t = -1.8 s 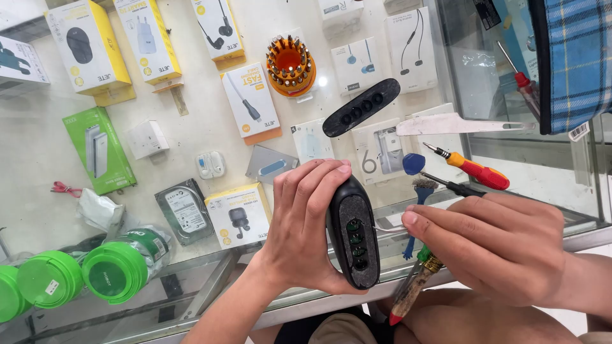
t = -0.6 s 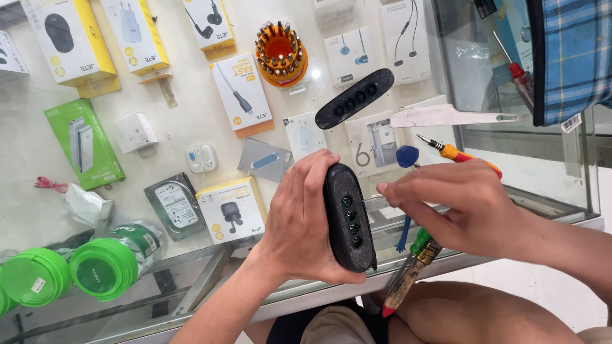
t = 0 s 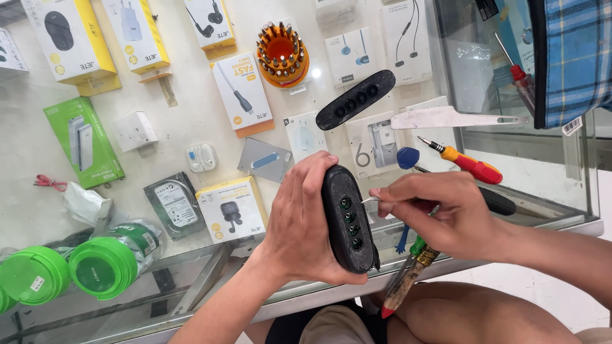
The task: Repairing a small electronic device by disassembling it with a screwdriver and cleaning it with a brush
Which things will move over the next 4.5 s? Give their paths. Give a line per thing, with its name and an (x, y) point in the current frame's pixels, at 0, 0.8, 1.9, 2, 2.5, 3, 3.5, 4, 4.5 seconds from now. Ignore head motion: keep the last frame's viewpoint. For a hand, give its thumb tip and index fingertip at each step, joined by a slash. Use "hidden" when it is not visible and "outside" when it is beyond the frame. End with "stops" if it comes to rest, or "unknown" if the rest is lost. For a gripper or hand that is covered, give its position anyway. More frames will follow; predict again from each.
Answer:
black oval portable speaker: (348, 220) (339, 217) (327, 227) (327, 224) (329, 221) (331, 223) (325, 242) (330, 250) (332, 242)
curved metal tweezers: (376, 199) (365, 198) (372, 203) (367, 199) (362, 200) (360, 199) (380, 221) (458, 259) (374, 260)
left hand: (374, 264)/(331, 163) (374, 271)/(323, 157) (330, 290)/(358, 171) (332, 282)/(353, 168) (340, 287)/(355, 172) (344, 288)/(355, 172) (282, 292)/(374, 207) (292, 314)/(376, 207) (311, 313)/(370, 185)
right hand: (388, 205)/(376, 198) (369, 209)/(362, 203) (386, 216)/(384, 204) (377, 210)/(380, 209) (370, 214)/(372, 212) (368, 217)/(373, 212) (404, 225)/(403, 225) (488, 266)/(469, 255) (395, 301)/(395, 258)

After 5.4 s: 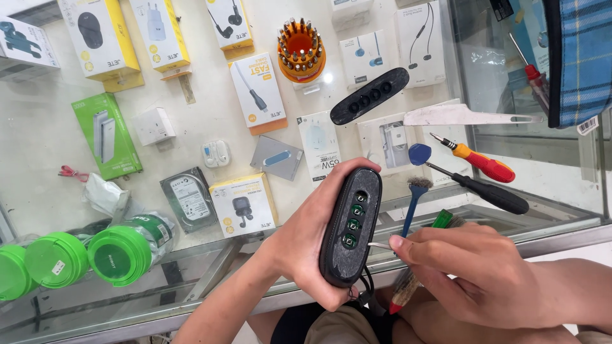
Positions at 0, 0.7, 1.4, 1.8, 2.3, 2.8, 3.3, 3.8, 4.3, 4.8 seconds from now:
black oval portable speaker: (351, 226) (350, 220) (348, 215) (346, 213) (345, 213) (352, 238) (340, 237) (333, 229) (336, 226) (342, 219)
curved metal tweezers: (386, 247) (375, 238) (371, 232) (368, 229) (366, 227) (389, 257) (389, 259) (387, 266) (386, 261) (388, 253)
left hand: (346, 285)/(376, 170) (348, 281)/(374, 165) (344, 272)/(371, 162) (342, 268)/(369, 159) (342, 268)/(367, 159) (335, 301)/(388, 192) (352, 310)/(346, 168) (352, 293)/(338, 157) (355, 294)/(337, 157) (358, 280)/(342, 155)
right hand: (416, 259)/(399, 251) (386, 249)/(384, 240) (380, 244)/(379, 239) (377, 242)/(379, 237) (377, 243)/(378, 239) (420, 270)/(410, 264) (421, 269)/(404, 255) (403, 295)/(408, 258) (391, 299)/(406, 254) (388, 317)/(400, 242)

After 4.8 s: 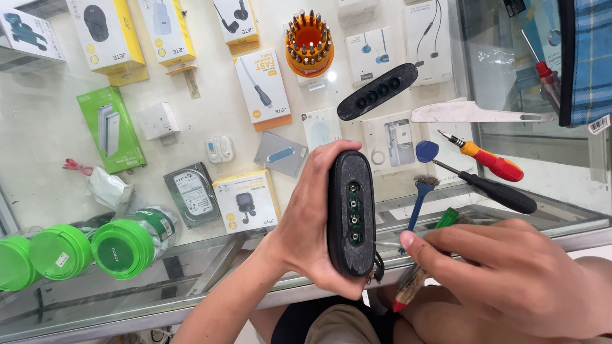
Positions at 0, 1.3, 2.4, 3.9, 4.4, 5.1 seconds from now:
black oval portable speaker: (352, 214) (346, 205) (342, 202) (365, 249) (363, 235) (356, 217)
curved metal tweezers: (398, 249) (375, 232) (359, 230) (383, 266) (379, 249) (373, 237)
left hand: (367, 276)/(354, 149) (361, 259)/(353, 145) (349, 251)/(352, 142) (330, 303)/(422, 220) (345, 294)/(406, 194) (353, 276)/(382, 172)
right hand: (396, 314)/(410, 238) (386, 239)/(382, 234) (369, 241)/(365, 234) (398, 254)/(413, 275) (398, 264)/(390, 247) (384, 252)/(397, 258)

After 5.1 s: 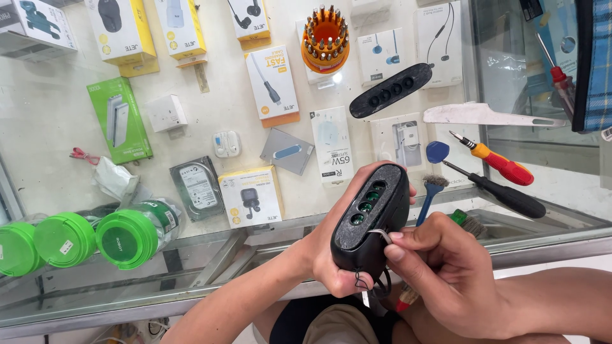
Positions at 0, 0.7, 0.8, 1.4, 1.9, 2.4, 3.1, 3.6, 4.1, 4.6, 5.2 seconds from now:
curved metal tweezers: (385, 236) (458, 272) (427, 273) (407, 261) (410, 259) (411, 258) (410, 258) (402, 251) (391, 244) (387, 235) (385, 232)
left hand: (367, 274)/(397, 172) (350, 276)/(397, 168) (353, 276)/(395, 164) (356, 279)/(394, 160) (366, 276)/(385, 153) (370, 280)/(371, 142) (376, 281)/(370, 145) (370, 283)/(390, 157) (370, 275)/(392, 158) (371, 261)/(388, 154) (367, 258)/(383, 150)
right hand: (395, 252)/(409, 258) (499, 294)/(465, 261) (463, 295)/(444, 262) (445, 298)/(426, 262) (447, 296)/(429, 256) (437, 293)/(428, 256) (442, 300)/(430, 257) (428, 272)/(422, 255) (404, 252)/(412, 262) (397, 249)/(397, 245) (393, 245)/(395, 242)

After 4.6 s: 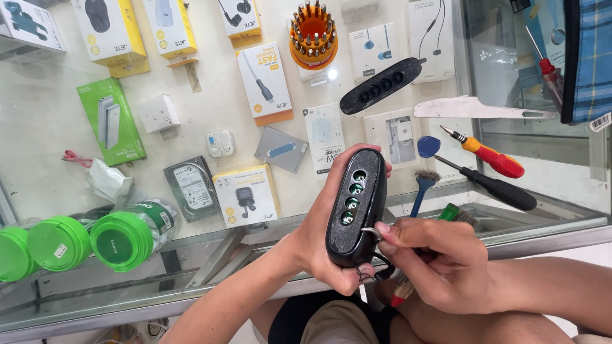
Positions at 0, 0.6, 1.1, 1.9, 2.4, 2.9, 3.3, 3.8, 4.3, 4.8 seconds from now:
black oval portable speaker: (356, 206) (356, 203) (355, 202) (351, 276) (350, 271) (351, 259) (351, 259) (352, 254) (355, 248) (359, 234)
curved metal tweezers: (377, 232) (376, 230) (374, 227) (432, 275) (433, 274) (448, 264) (450, 260) (439, 262) (427, 268) (395, 270)
left hand: (360, 259)/(376, 151) (357, 256)/(371, 147) (360, 252)/(373, 146) (309, 304)/(397, 291) (290, 306)/(407, 273) (291, 307)/(414, 247) (297, 311)/(410, 232) (306, 311)/(407, 220) (312, 311)/(404, 211) (335, 301)/(401, 183)
right hand: (387, 247)/(387, 243) (383, 242)/(385, 239) (385, 242)/(385, 238) (476, 306)/(442, 256) (444, 287)/(441, 255) (469, 276)/(463, 244) (471, 280)/(463, 242) (459, 268)/(441, 235) (447, 277)/(438, 250) (415, 274)/(407, 261)

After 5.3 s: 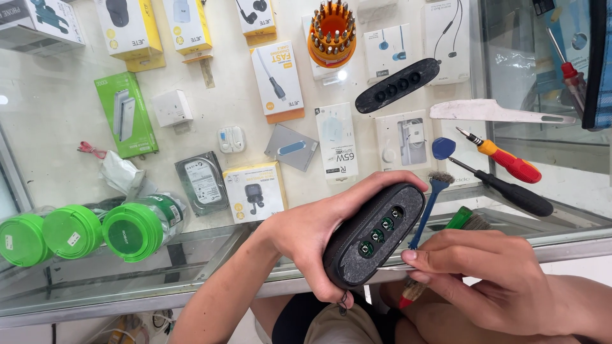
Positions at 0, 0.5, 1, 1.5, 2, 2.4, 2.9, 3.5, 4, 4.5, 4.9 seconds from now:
black oval portable speaker: (375, 235) (374, 231) (380, 236) (383, 238) (384, 232) (383, 217) (383, 223) (384, 219) (383, 216) (377, 220) (391, 231)
curved metal tweezers: (402, 269) (395, 264) (396, 264) (395, 260) (395, 255) (399, 244) (402, 251) (399, 246) (397, 242) (395, 244) (423, 218)
left hand: (345, 301)/(420, 187) (347, 296)/(417, 181) (349, 297)/(430, 193) (355, 296)/(431, 197) (362, 297)/(425, 192) (371, 280)/(417, 178) (379, 286)/(412, 177) (383, 281)/(410, 173) (383, 277)/(408, 166) (383, 282)/(399, 164) (406, 287)/(399, 158)
right hand: (421, 275)/(416, 267) (415, 274)/(412, 270) (415, 271)/(412, 265) (415, 270)/(415, 270) (409, 267)/(421, 277) (408, 259)/(417, 263) (411, 310)/(414, 247) (420, 262)/(408, 252) (405, 258)/(408, 262) (408, 257)/(421, 264) (428, 224)/(428, 225)

